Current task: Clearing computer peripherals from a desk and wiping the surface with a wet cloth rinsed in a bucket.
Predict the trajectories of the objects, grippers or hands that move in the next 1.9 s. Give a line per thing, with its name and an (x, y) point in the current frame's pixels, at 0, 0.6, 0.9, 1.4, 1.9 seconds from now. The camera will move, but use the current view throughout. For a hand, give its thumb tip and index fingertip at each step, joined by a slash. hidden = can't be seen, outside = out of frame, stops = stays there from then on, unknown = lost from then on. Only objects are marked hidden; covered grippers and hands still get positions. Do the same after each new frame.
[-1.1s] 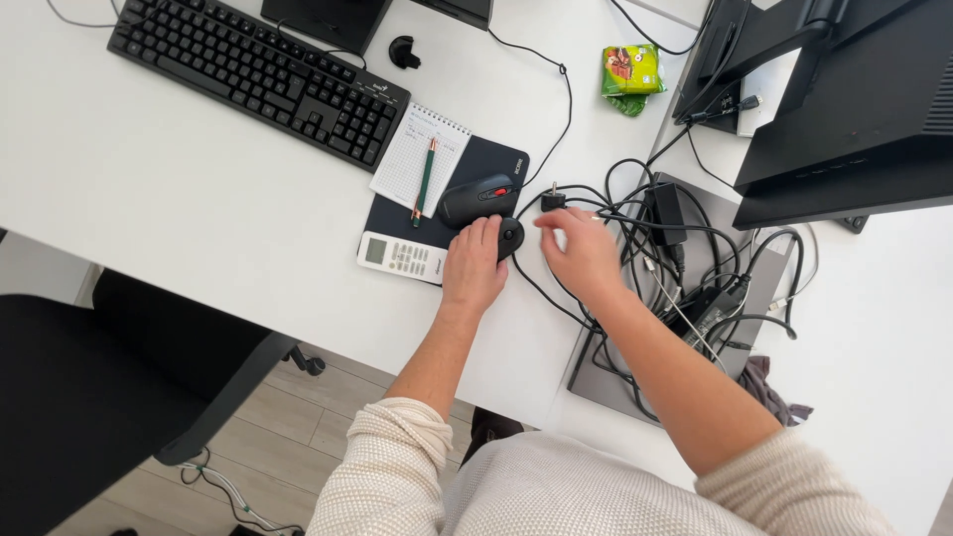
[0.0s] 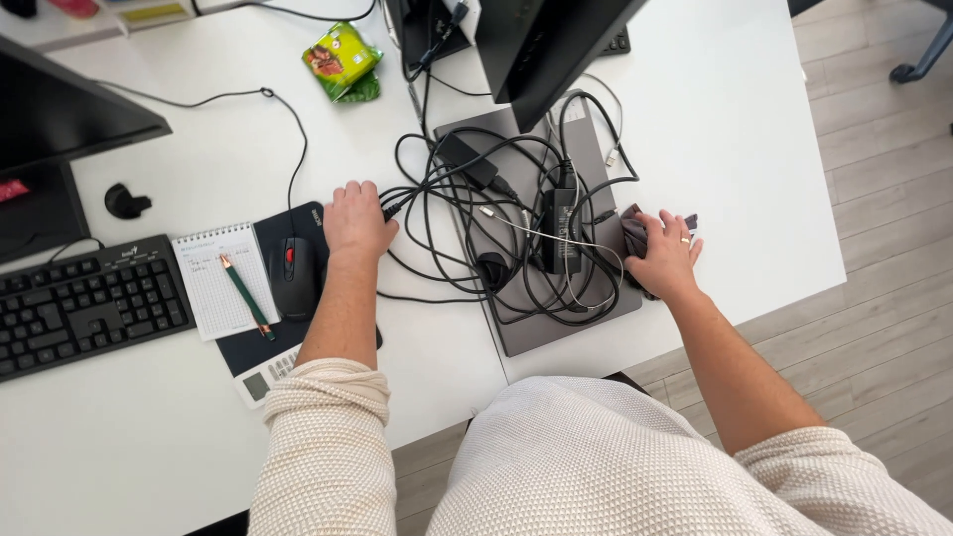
dark gray-purple cloth: (649, 247) (676, 248) (695, 244) (787, 187) (759, 50)
tangled black cables with power adapters: (509, 220) (545, 210) (549, 211) (554, 209) (563, 211)
left hand: (392, 228)/(371, 200) (489, 237)/(458, 230) (518, 265)/(471, 237) (495, 264)/(454, 251) (521, 303)/(477, 291)
right hand: (631, 264)/(638, 218) (642, 264)/(628, 226) (658, 243)/(638, 223) (758, 175)/(735, 160) (677, 73)/(682, 29)

